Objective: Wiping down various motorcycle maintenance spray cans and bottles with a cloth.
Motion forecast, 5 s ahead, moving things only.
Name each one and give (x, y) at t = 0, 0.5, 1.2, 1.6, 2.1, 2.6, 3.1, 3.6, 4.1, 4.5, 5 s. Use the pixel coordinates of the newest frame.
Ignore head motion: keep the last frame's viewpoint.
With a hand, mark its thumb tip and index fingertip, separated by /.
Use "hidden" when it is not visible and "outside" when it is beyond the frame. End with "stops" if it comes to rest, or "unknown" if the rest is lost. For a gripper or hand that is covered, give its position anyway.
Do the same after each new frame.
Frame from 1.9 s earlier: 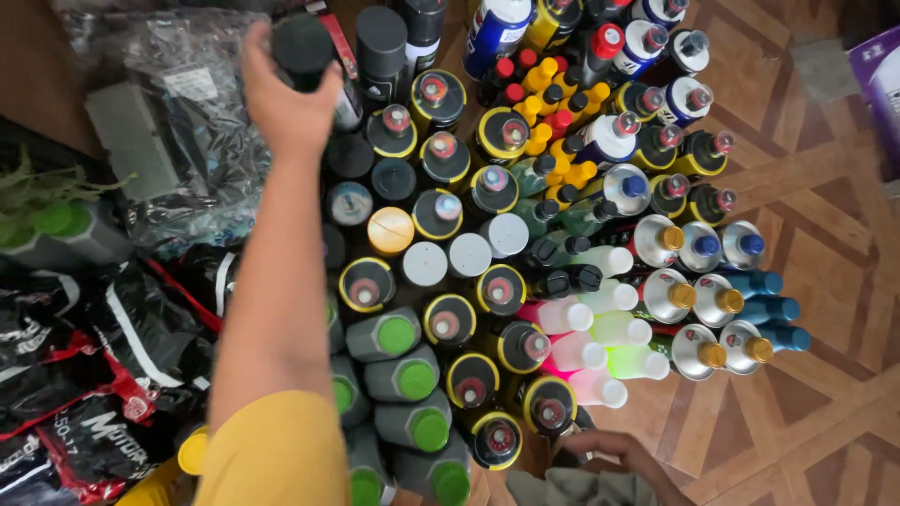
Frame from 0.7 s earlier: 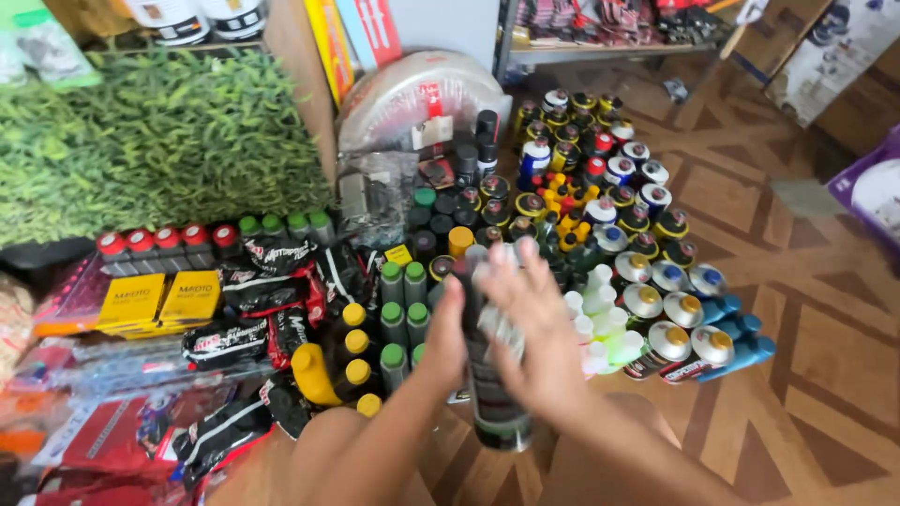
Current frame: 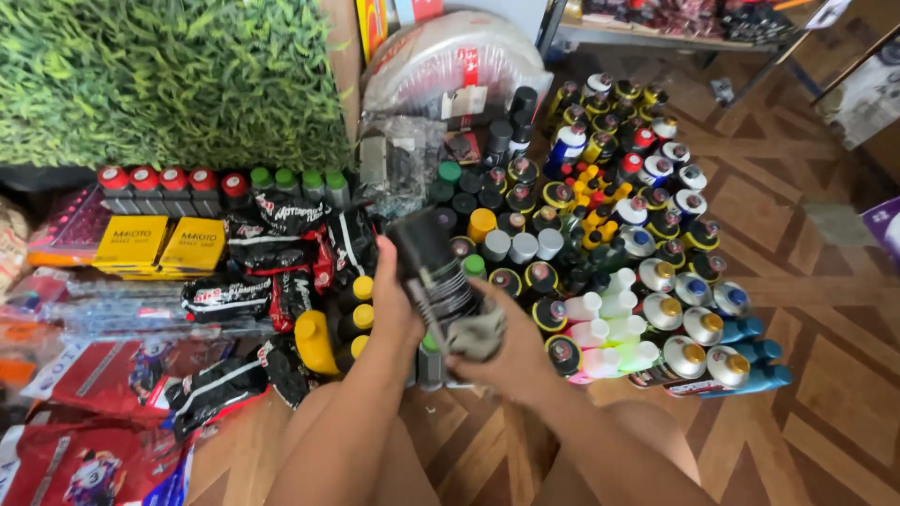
black spray can with white and green label: (439, 281) (446, 264) (447, 274) (450, 281) (518, 350) (459, 280) (455, 292) (503, 358) (452, 296) (475, 290) (472, 293)
grey cloth: (478, 333) (477, 356) (484, 344) (502, 374) (571, 298) (495, 355) (536, 336) (539, 307) (534, 327) (537, 353) (532, 347)
left hand: (376, 238)/(423, 222) (406, 241)/(460, 244) (418, 256)/(451, 253) (401, 244)/(456, 247) (513, 312)/(516, 293) (429, 260)/(438, 249) (417, 264)/(474, 263) (481, 303)/(509, 308) (397, 259)/(461, 263) (434, 267)/(478, 270) (456, 275)/(476, 267)
right hand: (455, 368)/(475, 284) (462, 364)/(483, 288) (462, 367)/(492, 284) (472, 378)/(476, 307) (547, 292)/(567, 243) (465, 365)/(494, 278) (543, 311)/(539, 277) (535, 305)/(556, 248) (532, 318)/(531, 270) (521, 348)/(516, 294) (512, 365)/(530, 310)

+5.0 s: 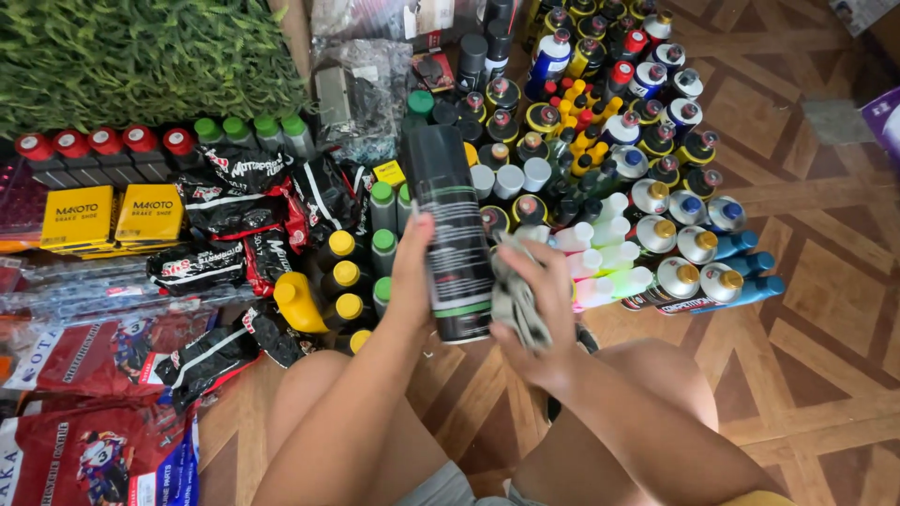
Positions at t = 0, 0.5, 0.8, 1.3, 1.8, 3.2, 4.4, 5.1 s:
black spray can with white and green label: (450, 236) (510, 256) (497, 239) (508, 283) (508, 290) (487, 219) (414, 242) (417, 256)
grey cloth: (519, 295) (561, 243) (497, 281) (600, 275) (571, 278) (594, 278) (518, 317) (475, 418)
left hand: (430, 217)/(453, 206) (516, 303)/(503, 216) (497, 302)/(488, 231) (506, 314)/(523, 246) (512, 332)/(523, 254) (484, 264)/(412, 206) (343, 224)/(401, 199) (359, 222)/(417, 204)
right hand: (497, 315)/(515, 254) (549, 219)/(551, 185) (501, 297)/(476, 229) (566, 216)/(538, 206) (560, 221)/(546, 221) (605, 221)/(577, 209) (520, 326)/(499, 268) (470, 329)/(458, 320)

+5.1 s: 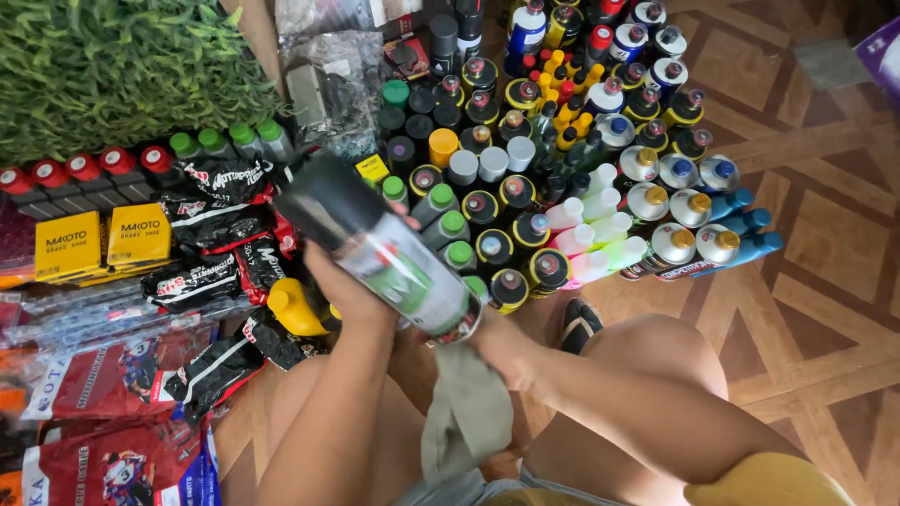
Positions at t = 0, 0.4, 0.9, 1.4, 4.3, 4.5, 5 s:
black spray can with white and green label: (382, 253) (372, 261) (424, 223) (393, 71) (424, 50) stops
grey cloth: (464, 408) (491, 360) (522, 297) (547, 292) (604, 361) (603, 374) (602, 299)
yellow and black bottle: hidden hidden hidden hidden (435, 122) (435, 122) (426, 45)
left hand: (318, 226)/(376, 200) (306, 235)/(363, 209) (316, 257)/(309, 185) (373, 77)/(286, 21) (439, 147)/(409, 110) (438, 145)/(413, 108) (432, 72)/(398, 14)
right hand: (451, 320)/(439, 312) (475, 309)/(457, 285) (525, 240)/(505, 221) (560, 227)/(550, 199) (587, 350)/(581, 340) (584, 357)/(574, 351) (613, 275)/(582, 274)

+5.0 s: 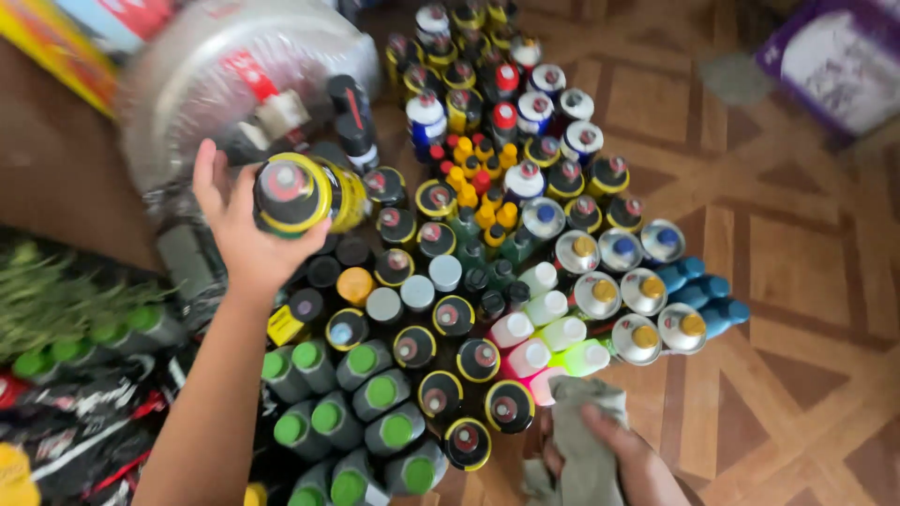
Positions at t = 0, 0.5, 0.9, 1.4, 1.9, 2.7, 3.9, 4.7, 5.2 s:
grey cloth: (584, 443) (517, 446) (430, 484) outside (346, 505) outside (362, 503) (386, 482) outside
yellow and black bottle: (309, 194) (266, 432) (279, 465) (277, 401) (246, 480) (280, 474) (291, 401) (371, 453) (274, 403)
left hand: (325, 220)/(266, 168) (92, 464)/(190, 358) (167, 469)/(242, 388) (241, 416)/(275, 371) (165, 492)/(234, 400) (154, 464)/(243, 396) (260, 447)/(264, 384) (371, 455)/(327, 394) (267, 437)/(268, 373)
right hand: (589, 413)/(554, 404) (546, 354)/(502, 366) (457, 442)/(459, 376) outside/(252, 494) (356, 450)/(340, 401) (362, 473)/(328, 422) outside/(348, 415) (396, 454)/(339, 433) outside

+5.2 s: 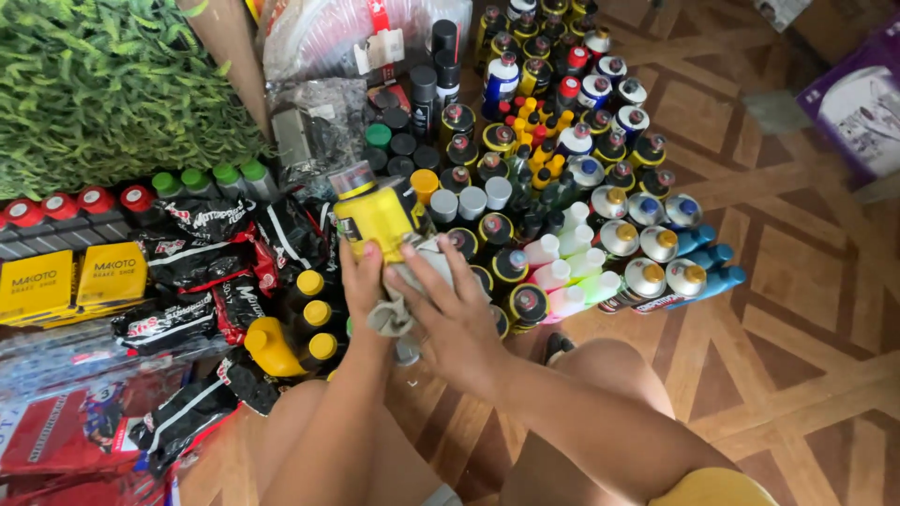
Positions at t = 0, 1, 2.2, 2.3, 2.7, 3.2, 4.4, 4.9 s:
grey cloth: (411, 292) (465, 324) (457, 298) (455, 307) (514, 280) (503, 345) (485, 285) (466, 308)
yellow and black bottle: (380, 232) (394, 245) (365, 259) (374, 261) (462, 298) (436, 304) (429, 266) (452, 272)
left hand: (376, 247)/(373, 217) (342, 266)/(387, 219) (306, 273)/(337, 226) (324, 279)/(344, 225) (456, 324)/(434, 238) (386, 337)/(402, 253) (462, 294)/(404, 225) (469, 314)/(436, 237)
right hand: (414, 320)/(397, 264) (477, 246)/(431, 252) (421, 322)/(441, 240) (426, 315)/(445, 237) (524, 247)/(492, 204) (461, 257)/(434, 268) (478, 292)/(483, 264) (467, 321)/(457, 291)

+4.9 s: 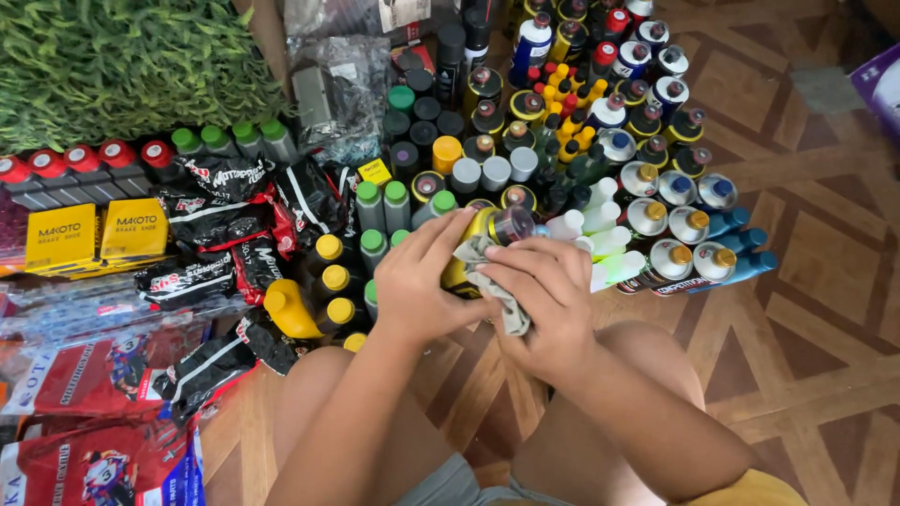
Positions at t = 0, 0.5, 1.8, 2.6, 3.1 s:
grey cloth: (495, 284) (526, 279) (520, 283) (493, 269) (506, 307)
yellow and black bottle: (481, 246) (464, 249) (476, 270) (439, 244) (455, 269)
left hand: (494, 291)/(467, 209) (497, 288)/(446, 201) (494, 304)/(471, 226) (456, 258)/(414, 205) (422, 255)/(416, 208)
right hand: (494, 298)/(487, 266) (514, 259)/(517, 242) (503, 302)/(507, 289) (487, 269)/(506, 214) (515, 247)/(487, 220)

